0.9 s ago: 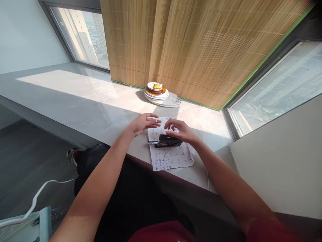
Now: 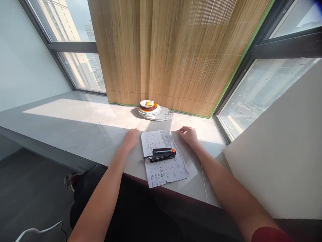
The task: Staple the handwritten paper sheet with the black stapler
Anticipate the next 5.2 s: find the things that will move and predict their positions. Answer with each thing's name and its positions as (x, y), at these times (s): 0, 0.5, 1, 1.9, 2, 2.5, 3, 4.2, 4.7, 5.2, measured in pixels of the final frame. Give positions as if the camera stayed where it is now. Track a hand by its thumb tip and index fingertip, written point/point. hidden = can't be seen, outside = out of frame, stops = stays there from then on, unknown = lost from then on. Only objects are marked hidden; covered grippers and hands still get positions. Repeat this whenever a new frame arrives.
black stapler: (163, 155) (163, 155) (157, 152) (160, 138) (159, 138) (159, 140) (159, 141) (161, 139) (159, 144) (150, 148)
left hand: (136, 135)/(141, 131) (134, 135)/(138, 132) (137, 129)/(139, 131) (146, 129)/(148, 126) (146, 130)/(146, 125) (152, 139)/(152, 137) (154, 142)/(153, 139) (149, 141)/(148, 137) (153, 144)/(150, 142) (139, 127)/(136, 125)
right hand: (180, 131)/(179, 133) (171, 132)/(169, 134) (159, 157)/(158, 154) (158, 141)/(160, 140) (158, 142)/(160, 139) (159, 143)/(159, 141) (159, 144)/(160, 143) (161, 143)/(161, 140) (159, 148)/(157, 144) (150, 153)/(152, 149)

